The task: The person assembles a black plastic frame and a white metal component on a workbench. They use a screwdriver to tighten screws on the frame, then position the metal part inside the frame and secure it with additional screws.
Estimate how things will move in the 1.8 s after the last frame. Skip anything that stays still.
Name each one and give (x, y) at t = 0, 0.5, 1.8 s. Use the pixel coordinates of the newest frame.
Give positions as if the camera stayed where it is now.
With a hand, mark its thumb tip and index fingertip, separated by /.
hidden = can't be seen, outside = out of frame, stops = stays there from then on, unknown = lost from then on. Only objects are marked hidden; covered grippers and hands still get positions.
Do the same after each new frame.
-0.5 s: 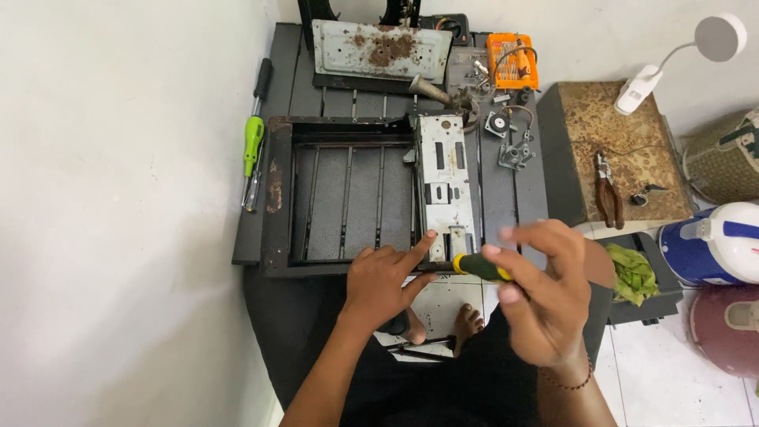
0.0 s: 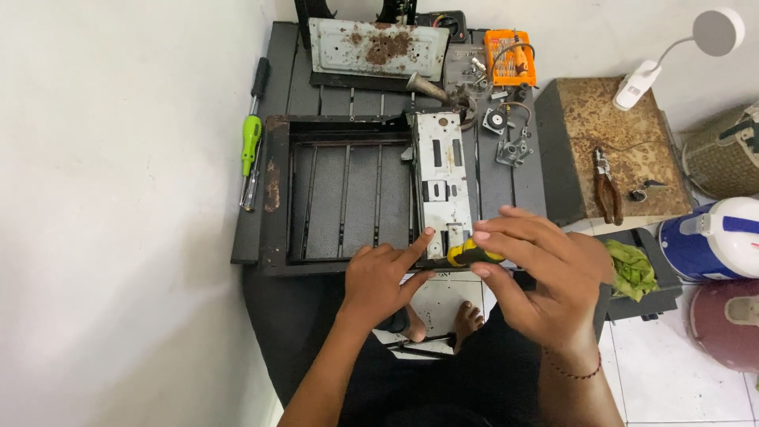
yellow and black screwdriver: (471, 254) (466, 246) (509, 175)
right hand: (474, 264)/(480, 241) (460, 253)/(464, 227) (506, 200)/(511, 166)

